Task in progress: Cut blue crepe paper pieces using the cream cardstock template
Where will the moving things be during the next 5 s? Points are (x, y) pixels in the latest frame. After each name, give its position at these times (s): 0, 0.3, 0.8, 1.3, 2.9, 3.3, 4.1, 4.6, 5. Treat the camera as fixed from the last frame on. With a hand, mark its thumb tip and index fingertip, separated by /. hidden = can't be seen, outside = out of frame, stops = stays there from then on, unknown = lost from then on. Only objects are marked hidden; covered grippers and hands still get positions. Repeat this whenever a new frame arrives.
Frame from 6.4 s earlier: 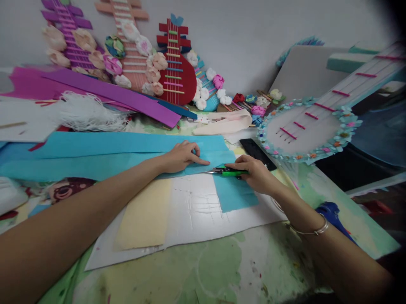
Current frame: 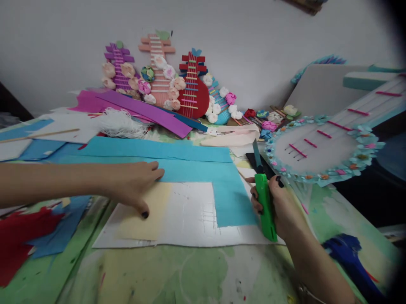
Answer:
green utility knife: (264, 201) (266, 205) (260, 202) (261, 207) (264, 217) (257, 216) (254, 219) stops
cream cardstock template: (145, 212) (144, 212) (159, 201) hidden (195, 160) (224, 193) (221, 205) stops
left hand: (145, 214)/(155, 186) (138, 212)/(151, 185) (168, 175)/(160, 176) unknown
right hand: (268, 173)/(252, 183) (267, 175)/(263, 187) (259, 200)/(259, 180) (257, 190)/(257, 184) (246, 191)/(248, 197) (234, 201)/(237, 197) (232, 207)/(232, 199) (234, 208)/(232, 198) (234, 212)/(230, 202)

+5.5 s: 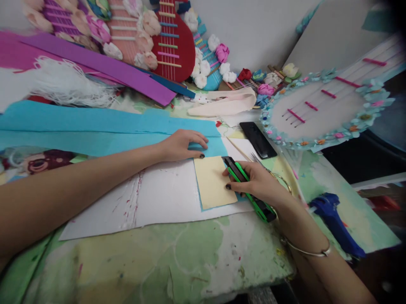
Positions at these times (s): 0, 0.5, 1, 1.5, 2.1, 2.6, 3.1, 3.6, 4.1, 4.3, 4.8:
left hand: (204, 155)/(207, 150) (204, 156)/(207, 151) (204, 157)/(207, 151) (205, 158)/(207, 151) (205, 159)/(207, 152) (204, 159)/(207, 151) (204, 159)/(206, 152) (205, 159)/(207, 152) (206, 162)/(206, 170) (207, 188)/(208, 174) (210, 203)/(219, 183)
right hand: (227, 187)/(223, 177) (226, 188)/(224, 178) (226, 189)/(224, 178) (226, 188)/(224, 177) (226, 187)/(223, 177) (226, 188)/(223, 178) (225, 188)/(222, 178) (226, 189)/(224, 177) (226, 189)/(225, 179) (227, 190)/(226, 180) (230, 181)/(231, 180)

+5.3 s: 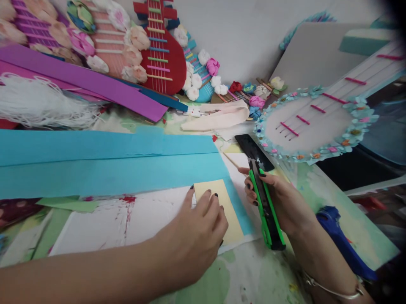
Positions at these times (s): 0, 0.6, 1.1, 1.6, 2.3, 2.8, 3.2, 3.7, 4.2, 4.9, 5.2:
green utility knife: (265, 205) (261, 206) (298, 151) (296, 214) (287, 200) (279, 201) (271, 205) (270, 207) (269, 210) (268, 213) (269, 215)
left hand: (220, 238)/(222, 211) (228, 244)/(225, 209) (228, 246)/(224, 209) (228, 244)/(225, 208) (228, 244)/(226, 203) (228, 242)/(226, 199) (227, 242)/(227, 198) (227, 242)/(226, 199) (228, 242)/(227, 199) (230, 241)/(224, 191) (230, 240)/(224, 191)
right hand: (257, 176)/(244, 171) (250, 178)/(245, 163) (294, 165)/(259, 162) (244, 181)/(246, 178) (246, 175)/(242, 167) (238, 185)/(238, 175) (235, 190)/(232, 180) (234, 190)/(230, 182) (235, 192)/(231, 184) stops

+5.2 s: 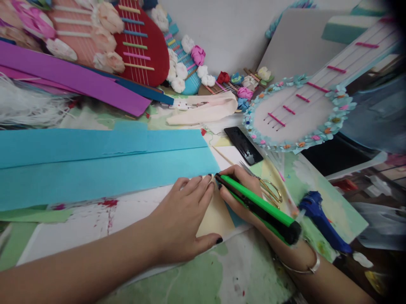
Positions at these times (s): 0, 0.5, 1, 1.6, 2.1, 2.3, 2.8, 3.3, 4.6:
green utility knife: (258, 206) (260, 208) (262, 208) (265, 209) (265, 210) (266, 214) (270, 217) (273, 222) (285, 245)
left hand: (221, 234)/(215, 185) (221, 234)/(215, 186) (220, 235)/(215, 187) (221, 236)/(214, 188) (220, 235)/(214, 187) (220, 236)/(213, 187) (219, 234)/(213, 187) (219, 236)/(215, 192) (216, 235)/(219, 194)
right hand: (226, 186)/(222, 181) (227, 188)/(225, 183) (228, 190)/(225, 184) (227, 193)/(227, 188) (225, 196)/(228, 190) (225, 198)/(229, 192) (228, 201)/(231, 195) (230, 206)/(232, 201) (234, 216)/(237, 213)

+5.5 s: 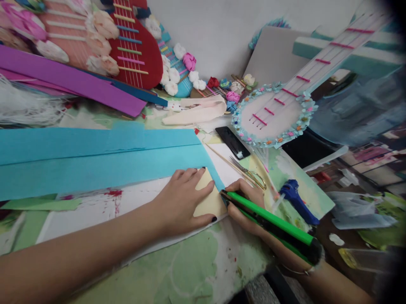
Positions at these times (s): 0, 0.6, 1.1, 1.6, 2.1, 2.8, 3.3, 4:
green utility knife: (270, 224) (269, 226) (272, 230) (273, 236) (276, 241) (282, 251) (285, 262) (287, 267)
right hand: (232, 203)/(228, 201) (235, 205)/(229, 202) (235, 207)/(230, 204) (236, 210)/(231, 205) (237, 213)/(235, 207) (240, 220)/(237, 211) (241, 226)/(239, 215) (241, 226)/(239, 218)

